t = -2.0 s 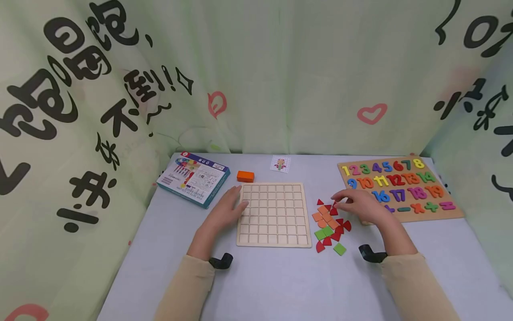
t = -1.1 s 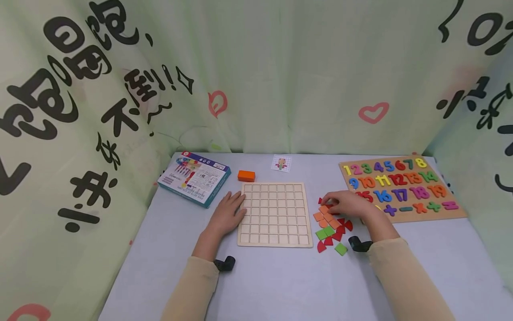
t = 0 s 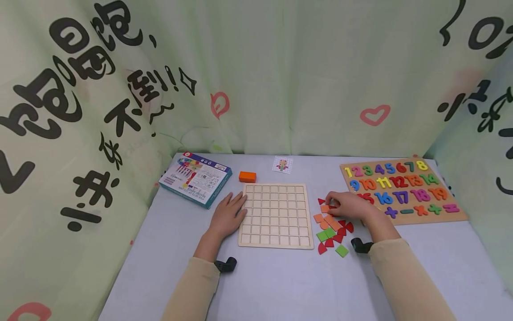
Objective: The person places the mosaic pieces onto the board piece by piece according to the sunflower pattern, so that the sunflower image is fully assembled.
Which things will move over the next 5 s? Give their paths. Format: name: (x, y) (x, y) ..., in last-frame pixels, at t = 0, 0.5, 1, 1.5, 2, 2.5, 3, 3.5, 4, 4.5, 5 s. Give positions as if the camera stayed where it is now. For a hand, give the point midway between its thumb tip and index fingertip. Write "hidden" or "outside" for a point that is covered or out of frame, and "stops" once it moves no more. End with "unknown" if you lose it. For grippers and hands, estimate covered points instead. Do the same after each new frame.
orange square mosaic tile: (325, 209) (323, 203) (303, 194) (282, 192) (275, 195) stops
right hand: (331, 209) (329, 205) (311, 196) (292, 192) (284, 195) (283, 195) (282, 194) (290, 190) (323, 192) (324, 199) (323, 198)

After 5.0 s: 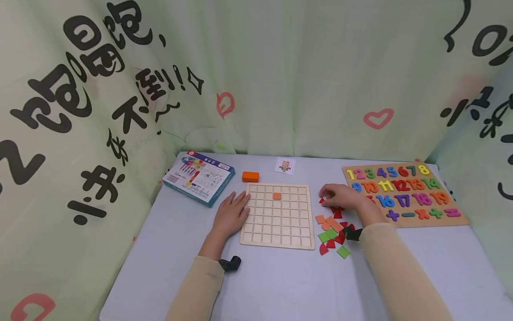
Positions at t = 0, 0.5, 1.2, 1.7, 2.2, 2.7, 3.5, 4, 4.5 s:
red triangle mosaic tile: (322, 201) (322, 200) (312, 194) (288, 190) (272, 192) (270, 196) stops
right hand: (325, 200) (326, 199) (319, 195) (296, 191) (280, 193) (278, 194) (285, 188) (314, 185) (341, 198)

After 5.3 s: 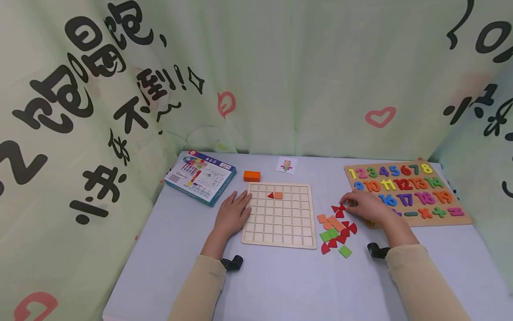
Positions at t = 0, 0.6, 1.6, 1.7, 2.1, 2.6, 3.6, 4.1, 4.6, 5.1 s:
red triangle mosaic tile: (342, 207) (342, 207) (325, 193) (321, 193) (302, 193) (288, 195) stops
right hand: (347, 206) (346, 207) (329, 195) (325, 194) (307, 195) (294, 195) (292, 195) (302, 191) (329, 199) (337, 215)

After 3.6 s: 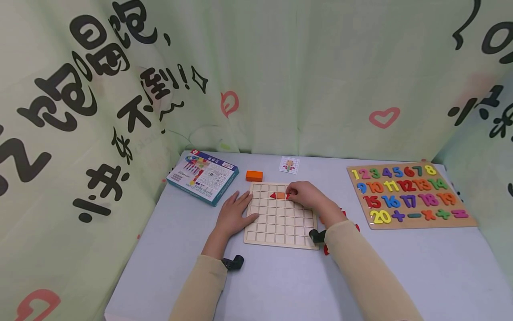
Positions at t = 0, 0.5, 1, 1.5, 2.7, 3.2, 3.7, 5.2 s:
orange square mosaic tile: (335, 221) (335, 221) (335, 221) (335, 221) (334, 216) (334, 215) (333, 214) (274, 203)
right hand: (294, 195) (304, 191) (332, 200) (340, 216) (339, 215) (340, 215) (338, 214) (283, 201)

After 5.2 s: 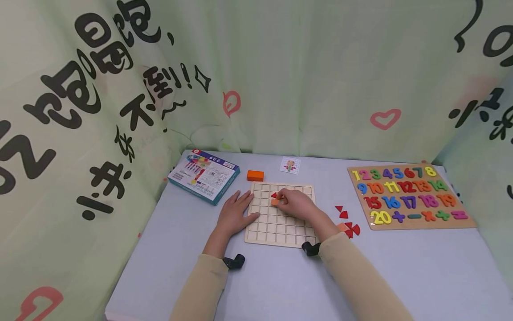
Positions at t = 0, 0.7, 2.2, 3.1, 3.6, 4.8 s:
orange square mosaic tile: (330, 226) (330, 226) (330, 226) (331, 226) (331, 222) (331, 216)
right hand: (284, 201) (281, 201) (331, 207) (335, 224) (337, 222) (336, 217)

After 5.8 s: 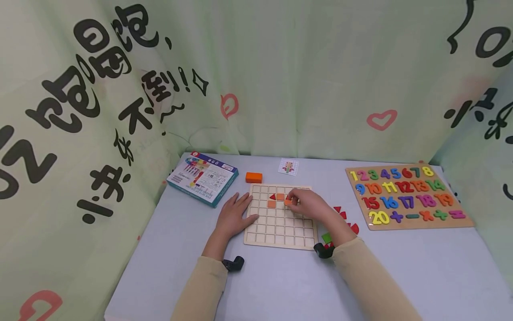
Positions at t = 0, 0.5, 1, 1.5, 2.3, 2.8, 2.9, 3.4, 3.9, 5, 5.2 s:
orange square mosaic tile: (323, 218) (323, 218) (323, 218) (323, 218) (323, 218) (323, 218) (323, 218) (323, 217) (323, 215) (303, 205) (297, 204)
right hand: (293, 203) (286, 204) (287, 204) (287, 203) (324, 201) (329, 214) (328, 215) (329, 216) (329, 215) (310, 205) (306, 204)

